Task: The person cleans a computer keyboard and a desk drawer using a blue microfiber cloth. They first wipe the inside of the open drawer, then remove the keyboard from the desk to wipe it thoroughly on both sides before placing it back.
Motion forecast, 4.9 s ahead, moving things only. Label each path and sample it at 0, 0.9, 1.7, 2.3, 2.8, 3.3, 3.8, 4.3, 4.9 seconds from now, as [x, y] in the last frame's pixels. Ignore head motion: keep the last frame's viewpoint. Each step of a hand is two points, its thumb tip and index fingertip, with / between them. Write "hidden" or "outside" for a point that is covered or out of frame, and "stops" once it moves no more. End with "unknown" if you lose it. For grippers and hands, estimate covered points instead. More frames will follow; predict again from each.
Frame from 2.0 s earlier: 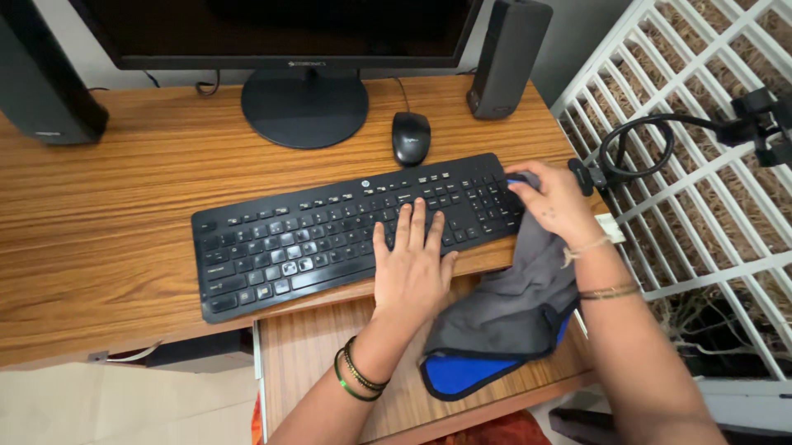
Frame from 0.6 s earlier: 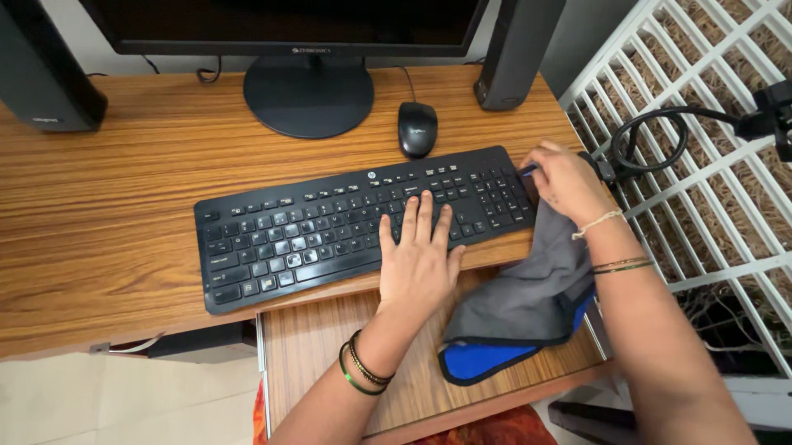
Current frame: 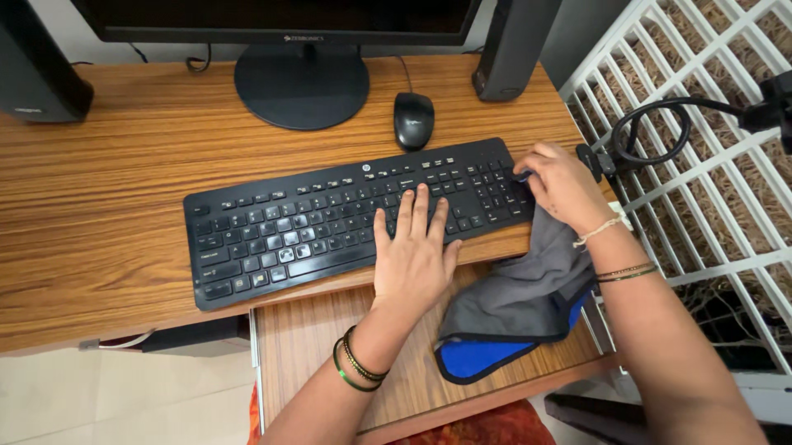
right hand: [530, 181]/[519, 173] [509, 202]/[498, 193] [538, 196]/[534, 187] [516, 215]/[512, 202] [516, 209]/[504, 201] [534, 212]/[524, 201] [529, 216]/[525, 205] [516, 205]/[531, 203] [499, 182]/[510, 172]

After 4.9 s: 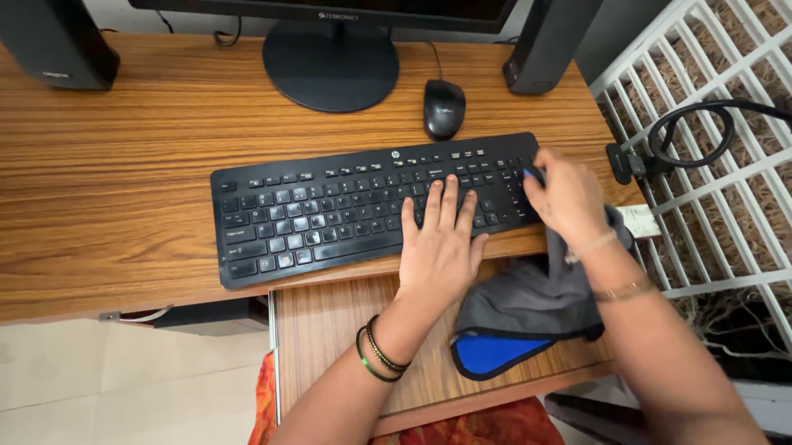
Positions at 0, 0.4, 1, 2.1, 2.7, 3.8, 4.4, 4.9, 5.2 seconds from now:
black HP keyboard: [387, 210] [384, 212] [389, 211] [457, 210] [464, 210] [462, 214] [459, 225] stops
grey and blue microfiber cloth: [533, 302] [538, 304] [531, 304] [520, 323] [459, 333] [433, 338] [440, 338] [411, 362] [450, 359]
left hand: [483, 237]/[468, 191] [483, 237]/[468, 193] [485, 240]/[469, 194] [336, 213]/[310, 185] [384, 319]/[341, 192] [378, 312]/[325, 189] [359, 285]/[318, 204] [431, 365]/[417, 324] [459, 362]/[459, 335]
right hand: [526, 177]/[538, 168] [561, 198]/[576, 197] [535, 172]/[544, 164] [527, 242]/[519, 218] [466, 268]/[454, 251] [427, 250]/[414, 239] [476, 244]/[476, 233] [505, 286]/[486, 271] [569, 271]/[548, 278]

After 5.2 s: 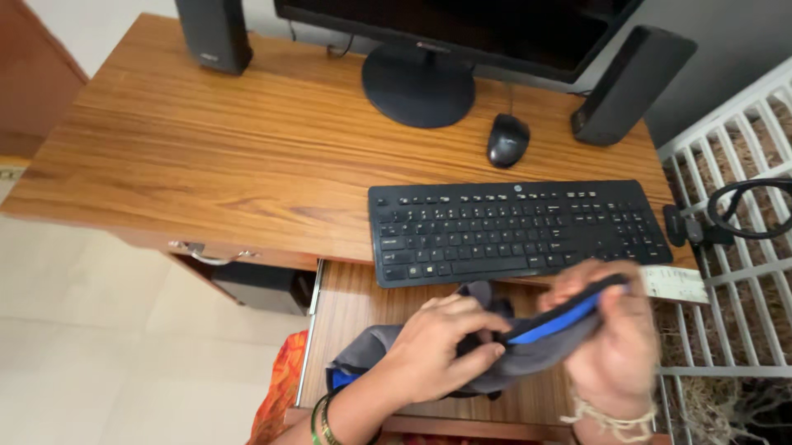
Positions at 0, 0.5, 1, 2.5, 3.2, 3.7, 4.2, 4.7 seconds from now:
grey and blue microfiber cloth: [489, 346] [521, 382] [515, 361] [458, 327] [453, 335] [450, 338] [449, 337] [457, 326]
left hand: [496, 352]/[500, 330] [478, 378]/[460, 350] [438, 331]/[433, 306] [407, 290]/[387, 174] [408, 291]/[383, 171] stops
right hand: [618, 289]/[596, 293] [767, 317]/[740, 320] [730, 299]/[727, 297] [427, 193]/[431, 188] [429, 208]/[413, 188] [418, 228]/[403, 207] [422, 211]/[420, 201] [428, 194]/[430, 190]

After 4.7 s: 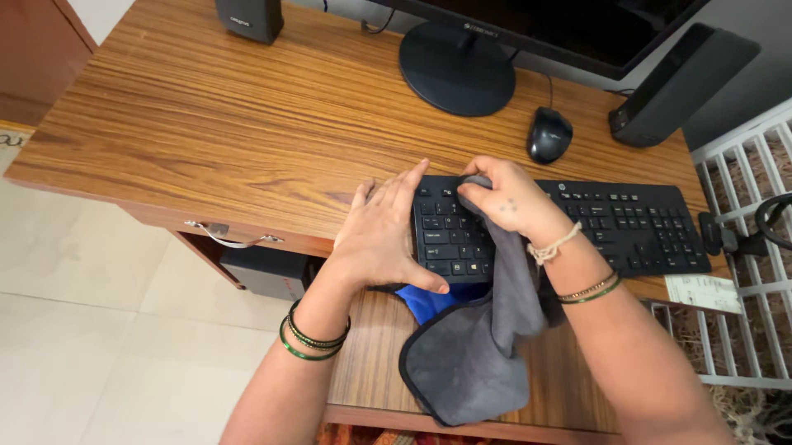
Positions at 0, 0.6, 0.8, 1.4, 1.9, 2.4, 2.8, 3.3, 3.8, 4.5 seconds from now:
grey and blue microfiber cloth: [483, 330] [478, 330] [486, 327] [481, 327] [486, 322] [483, 329] [492, 327] [485, 328] [494, 324] [500, 327]
left hand: [442, 290]/[420, 159] [443, 290]/[421, 160] [441, 291]/[422, 165] [441, 290]/[423, 167] [467, 266]/[444, 164] [478, 242]/[466, 190] stops
right hand: [460, 190]/[462, 185] [460, 190]/[459, 179] [479, 193]/[480, 188] [474, 187]/[478, 182] [501, 185]/[499, 182] [489, 189]/[491, 181] [513, 194]/[516, 182] [499, 194]/[503, 185] [516, 184]/[517, 174] [535, 204]/[539, 191]

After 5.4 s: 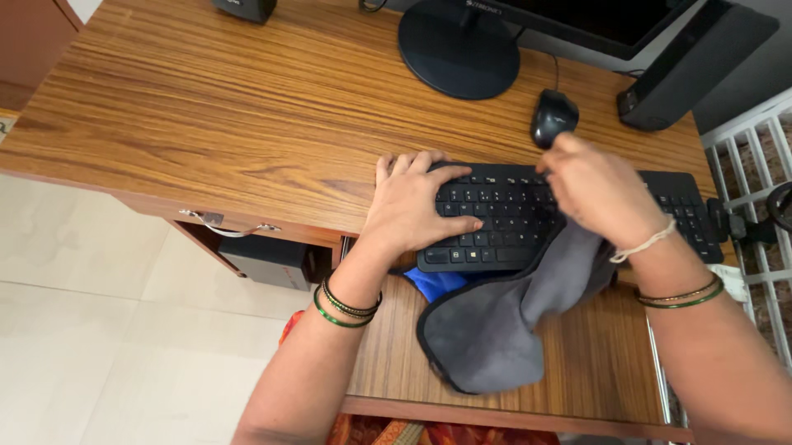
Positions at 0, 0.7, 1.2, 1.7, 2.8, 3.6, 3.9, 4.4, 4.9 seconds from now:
grey and blue microfiber cloth: [502, 311] [502, 315] [509, 318] [517, 323] [482, 336] [495, 334] [516, 327] [522, 327] [511, 331]
left hand: [476, 229]/[465, 173] [477, 229]/[466, 172] [478, 231]/[468, 174] [480, 220]/[467, 170] [456, 182]/[462, 149] [479, 199]/[460, 159] [476, 208]/[463, 162] [470, 211]/[460, 162] [460, 190]/[455, 161]
right hand: [552, 178]/[543, 175] [548, 181]/[542, 175] [563, 191]/[558, 184] [585, 199]/[583, 188] [447, 202]/[443, 197] [559, 205]/[556, 204] [607, 207]/[606, 201] [600, 195]/[593, 189] [544, 196]/[543, 186]

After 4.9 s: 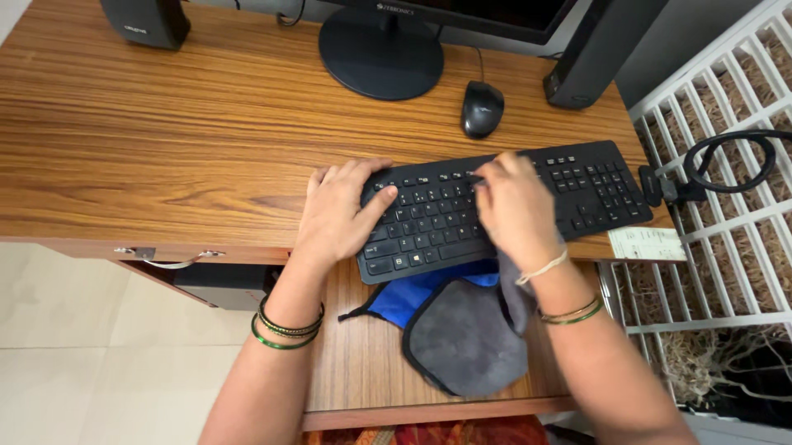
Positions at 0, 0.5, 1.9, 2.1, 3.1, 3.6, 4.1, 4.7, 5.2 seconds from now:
grey and blue microfiber cloth: [463, 321] [437, 336] [428, 329] [426, 328] [421, 341] [426, 341] [465, 323] [443, 340] [415, 345]
left hand: [392, 191]/[386, 163] [378, 176]/[380, 154] [375, 181]/[380, 159] [370, 179]/[378, 160] [369, 181]/[381, 165] [371, 182]/[380, 164] [376, 182]/[373, 162] [406, 285]/[375, 214] [400, 287]/[374, 213]
right hand: [476, 185]/[475, 176] [419, 239]/[399, 215] [389, 206]/[393, 199] [385, 208]/[391, 200] [401, 239]/[391, 231] [414, 239]/[403, 224] [560, 218]/[549, 198] [449, 255]/[437, 226] [406, 287]/[381, 264]

